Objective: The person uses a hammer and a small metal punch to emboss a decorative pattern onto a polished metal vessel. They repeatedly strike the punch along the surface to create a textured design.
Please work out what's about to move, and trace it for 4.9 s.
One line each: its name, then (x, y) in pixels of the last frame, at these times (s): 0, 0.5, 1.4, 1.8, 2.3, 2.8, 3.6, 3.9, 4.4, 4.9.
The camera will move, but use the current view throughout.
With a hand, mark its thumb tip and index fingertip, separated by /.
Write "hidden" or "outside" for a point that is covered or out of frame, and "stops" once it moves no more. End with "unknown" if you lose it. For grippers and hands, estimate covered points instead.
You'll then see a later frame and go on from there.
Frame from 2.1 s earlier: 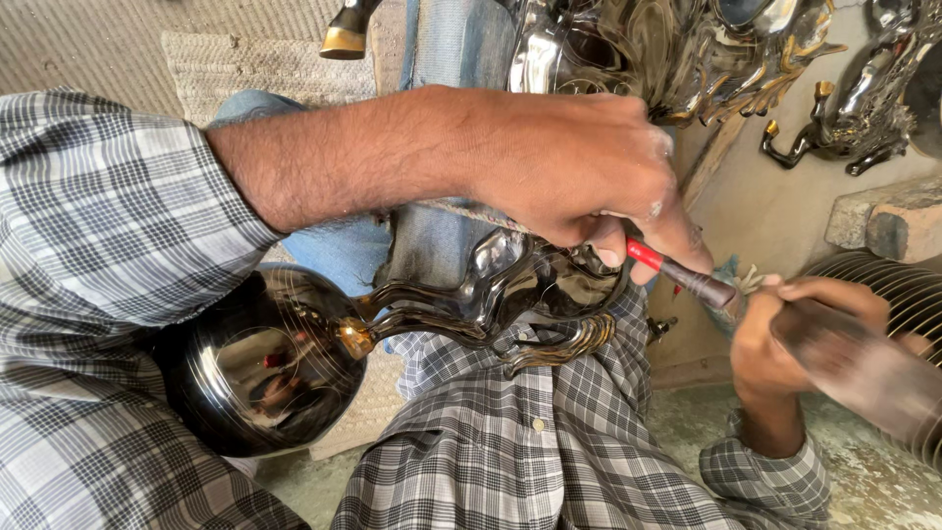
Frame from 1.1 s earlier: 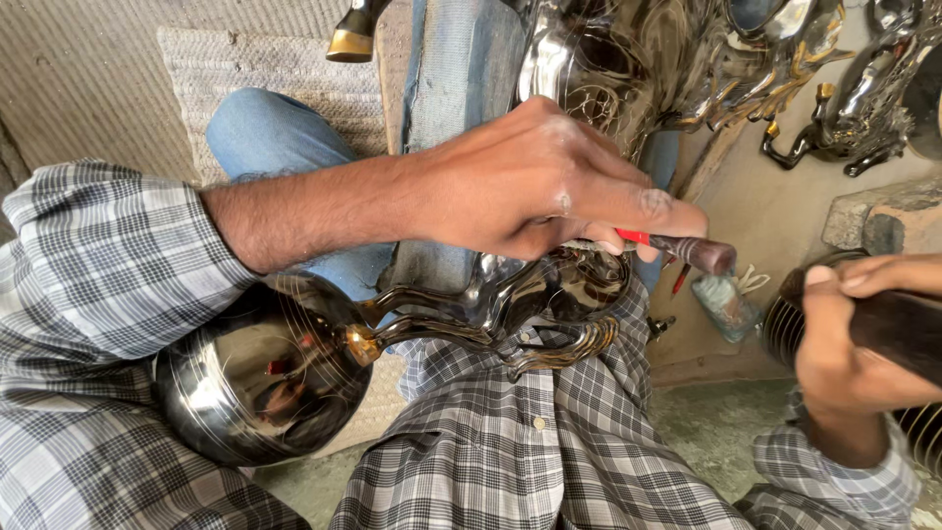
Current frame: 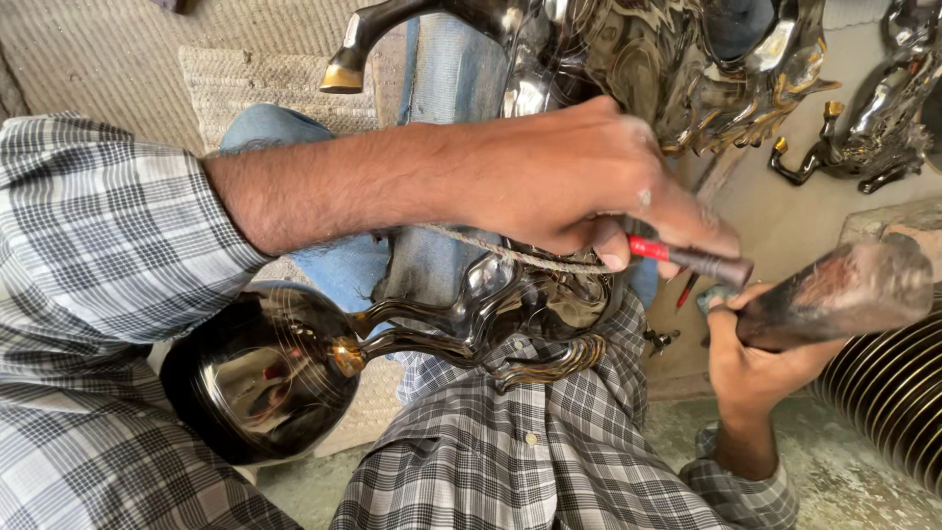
metal punch with red tape: (671, 255) (654, 296) (636, 213) (619, 217) (578, 219) (553, 182) (657, 228) (659, 228) (599, 202) (570, 217)
dark wooden mallet stick: (827, 297) (834, 412) (901, 291) (821, 210) (746, 209) (756, 204) (890, 297) (887, 253) (933, 153) (730, 197)
left hand: (632, 251)/(742, 247) (608, 289)/(712, 327) (587, 225)/(663, 170) (591, 230)/(626, 189) (585, 233)/(558, 189) (601, 213)/(570, 161) (592, 224)/(727, 185) (581, 230)/(715, 181) (589, 222)/(605, 166) (581, 233)/(560, 186)
right hand: (728, 302)/(840, 286) (744, 315)/(790, 330) (848, 291)/(869, 296) (849, 262)/(847, 256) (864, 279)/(826, 231) (832, 234)/(826, 194) (809, 289)/(838, 291) (814, 294)/(844, 274) (833, 250)/(840, 246) (852, 248)/(813, 202)

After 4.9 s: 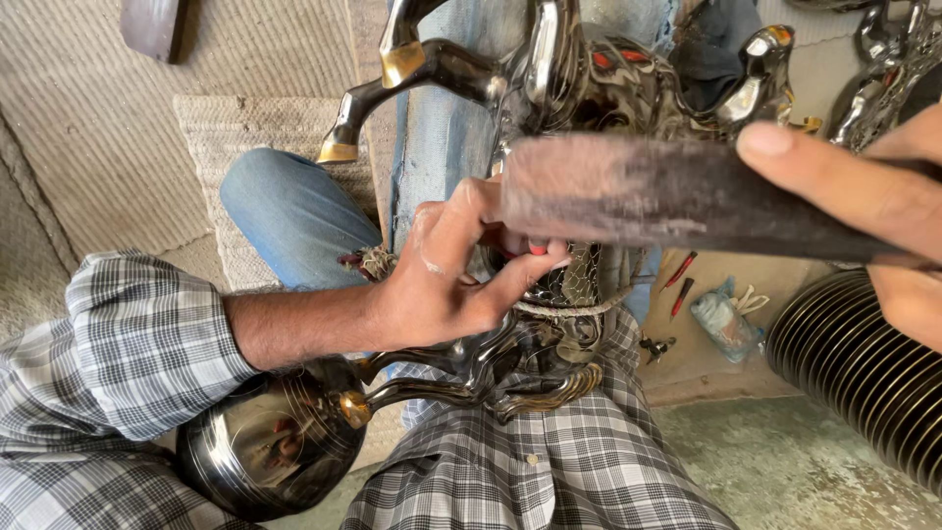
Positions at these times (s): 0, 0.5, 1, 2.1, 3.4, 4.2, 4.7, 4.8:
metal punch with red tape: (537, 244) (525, 227) (533, 237) (616, 226) (618, 223) (601, 242) (544, 232) (531, 198)
dark wooden mallet stick: (706, 199) (695, 174) (688, 186) (769, 205) (707, 237) (790, 219) (653, 197) (664, 169)
left hand: (552, 258)/(522, 217) (546, 247)/(511, 205) (551, 247)/(526, 207) (579, 240)/(648, 202) (584, 250)/(656, 187) (533, 246)/(624, 211) (526, 235)/(563, 184) (524, 223)/(539, 171)
right hand: (833, 244)/(791, 200) (835, 200)/(757, 138) (801, 217)/(775, 130) (742, 266)/(824, 180) (689, 274)/(765, 230) (720, 259)/(768, 234) (714, 233)/(733, 193) (710, 227)/(727, 165)

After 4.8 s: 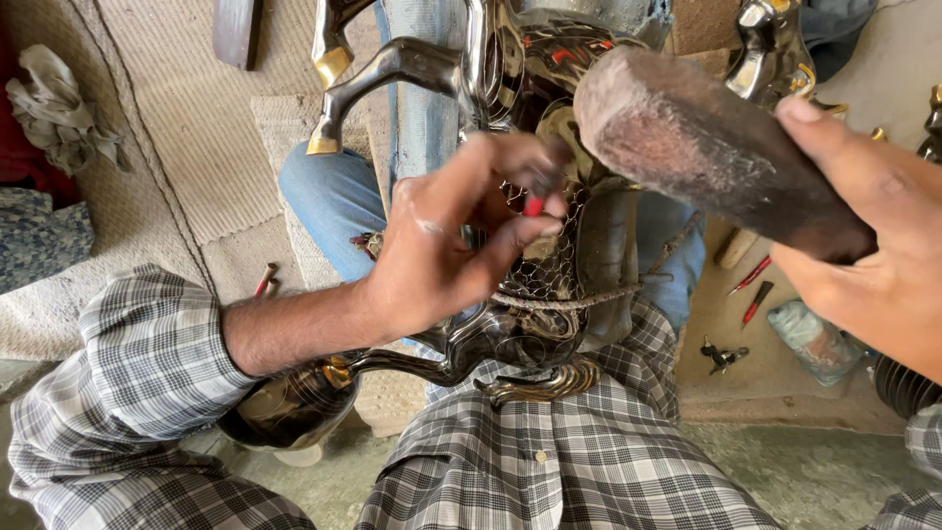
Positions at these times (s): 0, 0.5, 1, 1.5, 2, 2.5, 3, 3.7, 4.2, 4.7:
metal punch with red tape: (543, 184) (529, 198) (606, 200) (621, 218) (588, 176) (612, 210) (631, 194) (510, 126) (429, 169) (564, 191)
dark wooden mallet stick: (721, 155) (789, 92) (741, 184) (750, 212) (741, 174) (740, 198) (770, 186) outside outside outside
left hand: (540, 210)/(548, 155) (537, 218)/(529, 167) (568, 212)/(619, 167) (581, 242)/(652, 185) (564, 209)/(613, 145) (576, 226)/(641, 175) (598, 207)/(665, 162) (528, 180)/(503, 101) (461, 206)/(440, 152) (578, 212)/(549, 152)
right hand: (782, 225)/(795, 149) (822, 196)/(816, 148) (773, 248)/(815, 152) (758, 270)/(824, 229) (770, 245)/(818, 161) (764, 250)/(814, 198) (769, 259)/(832, 161) (831, 299)/outside (873, 276)/(907, 282) (918, 261)/outside

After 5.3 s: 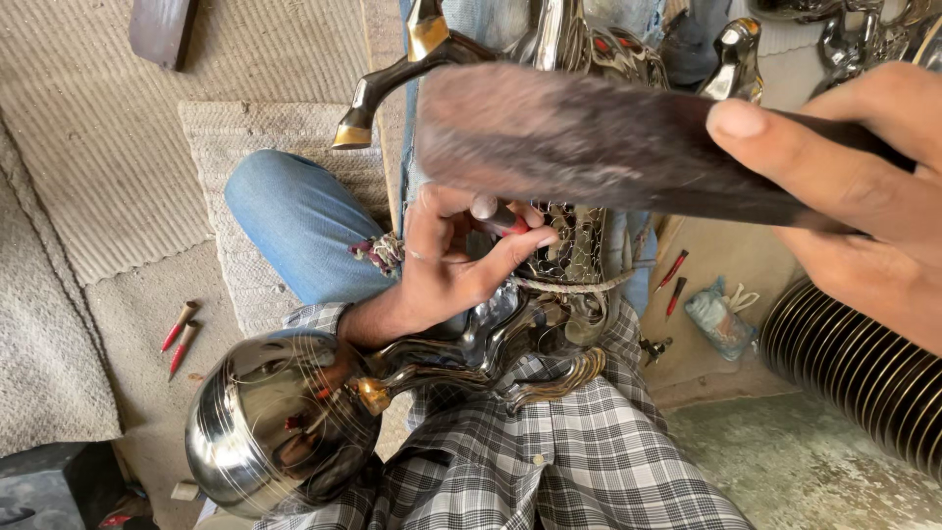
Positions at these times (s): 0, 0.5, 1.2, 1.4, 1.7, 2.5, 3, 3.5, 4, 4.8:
metal punch with red tape: (505, 222) (540, 220) (564, 210) (616, 205) (644, 232) (625, 239) (532, 219) hidden hidden (470, 206)
dark wooden mallet stick: (662, 152) (669, 159) (715, 183) (776, 163) (822, 195) (794, 220) (762, 139) (692, 196) (660, 201) (769, 162)
left hand: (539, 244)/(494, 206) (553, 242)/(534, 185) (571, 241)/(577, 178) (597, 240)/(630, 184) (579, 228)/(673, 207) (563, 233)/(640, 207) (555, 235)/(543, 199) (558, 247)/(552, 204) (546, 260)/(517, 191) (477, 240)/(475, 185)
right hand: (784, 203)/(745, 123) (796, 186)/(729, 133) (824, 247)/(802, 170) (808, 249)/(820, 156) (785, 272)/(875, 204) (803, 277)/(813, 263) (910, 130)/(828, 139) (834, 183)/(794, 139) (816, 211)/(758, 168) (798, 228)/(821, 144)

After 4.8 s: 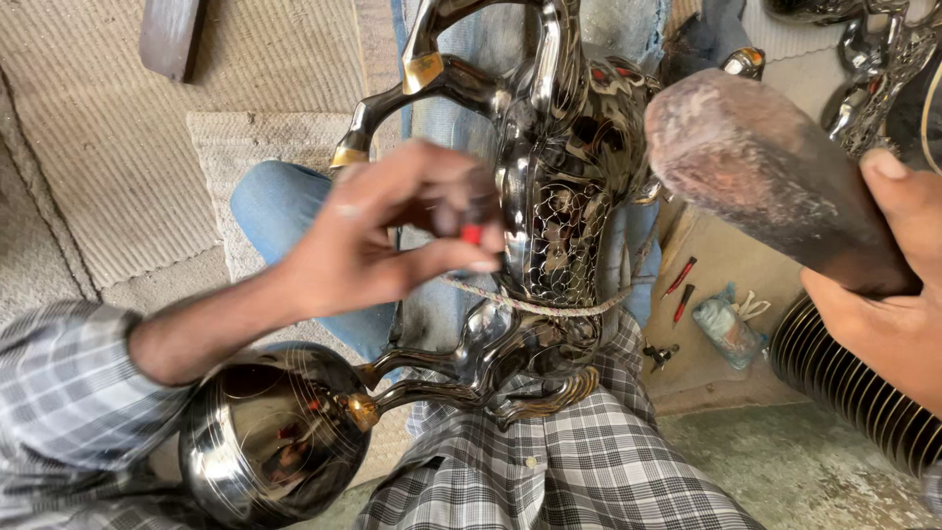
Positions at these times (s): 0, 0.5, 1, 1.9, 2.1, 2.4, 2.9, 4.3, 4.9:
metal punch with red tape: (474, 218) (553, 215) (546, 222) (615, 254) (617, 260) (617, 277) (620, 280) (602, 263) (514, 199)
dark wooden mallet stick: (780, 184) (775, 164) (721, 153) (821, 237) (844, 245) (749, 292) (746, 307) (732, 255) (844, 195)
left hand: (480, 252)/(479, 199) (559, 253)/(551, 186) (557, 259)/(548, 203) (578, 273)/(638, 227) (571, 271)/(644, 235) (563, 278)/(645, 262) (565, 269)/(661, 265) (536, 253)/(631, 234) (503, 235)/(525, 204)
right hand: (808, 251)/(833, 169) (809, 243)/(824, 165) (815, 239)/(779, 168) (792, 289)/(805, 271) (775, 301)/(800, 293) (775, 319)/(798, 306) (744, 327)/(825, 296) (772, 287)/(800, 266) (765, 264)/(863, 219)

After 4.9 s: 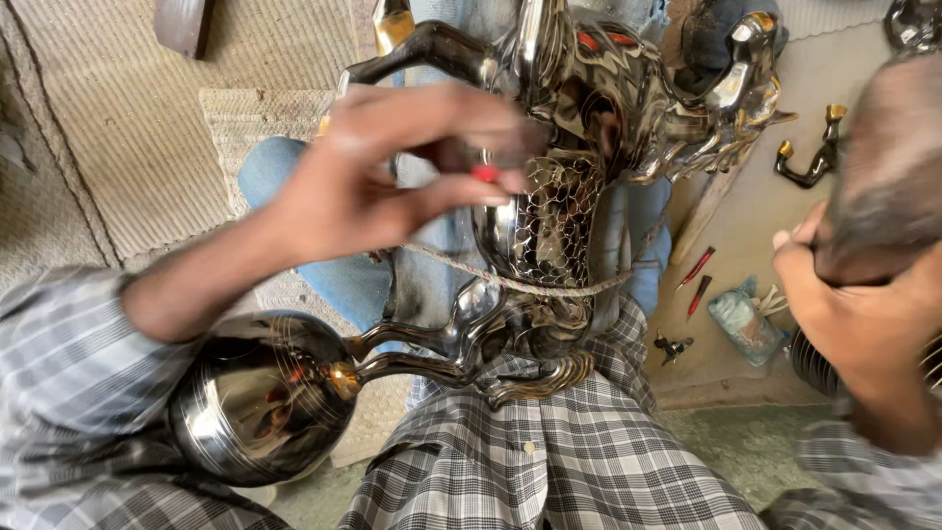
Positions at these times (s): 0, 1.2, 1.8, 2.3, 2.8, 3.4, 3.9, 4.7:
metal punch with red tape: (500, 162) (238, 441) (74, 447) (116, 398) (99, 373) (57, 337) (94, 297) (527, 345)
dark wooden mallet stick: (883, 177) (670, 229) stops
polished metal horse statue on a ball: (548, 203) (548, 203) (525, 201) (530, 188) (539, 138) (534, 142) (539, 153) (574, 174)
thin braided rope: (515, 286) (515, 286) (515, 286) (515, 286) (515, 286) (515, 286) (556, 251) (653, 259)
left hand: (490, 201)/(510, 166) (274, 461)/(267, 477) (96, 425)/(60, 426) (144, 382)/(118, 375) (125, 363)/(106, 349) (52, 332)/(49, 308) (99, 332)/(82, 286) (525, 323)/(534, 326)
right hand: (791, 253)/(902, 201) outside (552, 356)/(559, 339) (568, 352)/(576, 340) (589, 297)/(605, 272) (570, 322)/(583, 290) (619, 237)/(629, 233) (664, 275)/(685, 261)

